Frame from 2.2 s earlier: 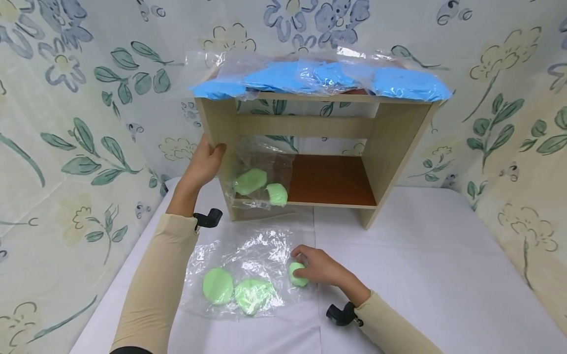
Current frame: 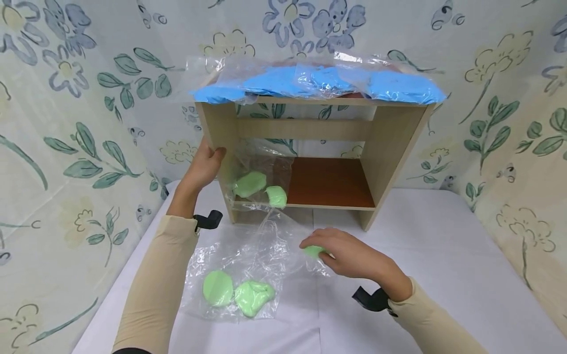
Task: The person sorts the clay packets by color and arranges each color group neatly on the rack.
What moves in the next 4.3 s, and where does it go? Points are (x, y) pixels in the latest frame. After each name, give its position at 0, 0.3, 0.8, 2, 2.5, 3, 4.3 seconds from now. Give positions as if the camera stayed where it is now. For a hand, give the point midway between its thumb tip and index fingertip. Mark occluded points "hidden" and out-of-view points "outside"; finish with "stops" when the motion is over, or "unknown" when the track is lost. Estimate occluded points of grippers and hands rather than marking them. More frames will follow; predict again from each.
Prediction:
small green clay packet: (314, 252) (317, 244) (321, 227) (328, 172) (319, 191) (301, 195) (296, 195)
right hand: (315, 253) (319, 246) (320, 228) (329, 171) (322, 187) (306, 190) (300, 173)

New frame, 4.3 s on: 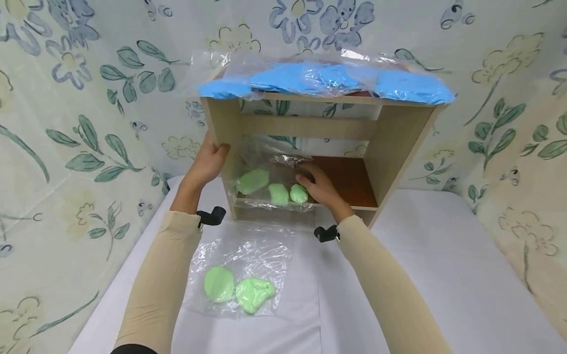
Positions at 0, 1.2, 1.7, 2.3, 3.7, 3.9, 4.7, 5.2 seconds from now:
lumpy green clay packet: (254, 294) (255, 294) (263, 292) (269, 284) (278, 288) (278, 289) (310, 273) (333, 266)
right hand: (303, 172) (285, 262) (290, 257) (282, 266) (284, 276) (285, 280) (314, 264) (333, 259)

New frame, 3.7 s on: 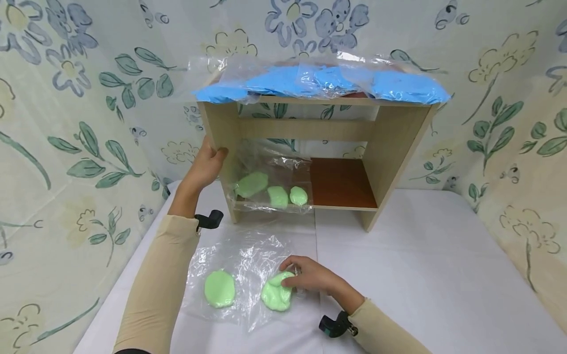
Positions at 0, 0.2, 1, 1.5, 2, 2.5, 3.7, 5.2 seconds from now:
lumpy green clay packet: (278, 291) (278, 291) (310, 275) (333, 267) (342, 265) (345, 262) (339, 198) (322, 195)
right hand: (285, 278) (285, 282) (314, 266) (332, 260) (342, 259) (345, 255) (348, 189) (336, 181)

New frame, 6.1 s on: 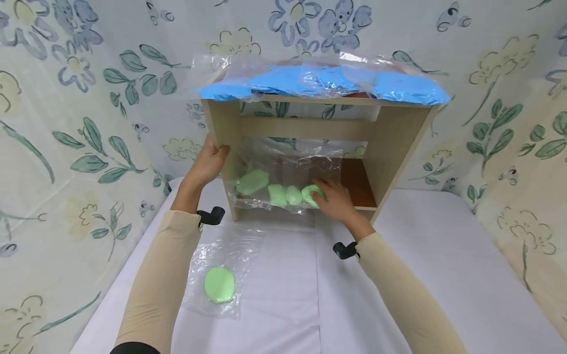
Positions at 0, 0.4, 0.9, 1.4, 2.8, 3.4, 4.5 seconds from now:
flat oval green clay packet: (220, 284) (220, 284) (220, 284) (228, 281) (284, 278) (289, 276) (293, 272)
right hand: (317, 185) (319, 183) (274, 251) (254, 300) (308, 261) (313, 261) (305, 271)

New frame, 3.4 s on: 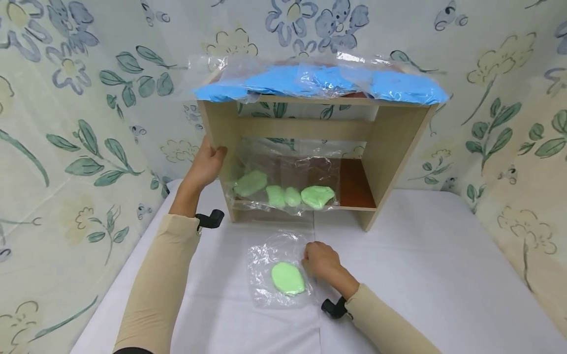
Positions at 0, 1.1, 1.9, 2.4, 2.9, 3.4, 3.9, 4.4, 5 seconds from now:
flat oval green clay packet: (288, 278) (292, 274) (291, 275) (299, 273) (312, 269) (322, 263) (334, 239) (348, 187) (344, 195)
right hand: (312, 262) (304, 273) (299, 275) (308, 272) (321, 269) (333, 265) (348, 241) (362, 189) (356, 190)

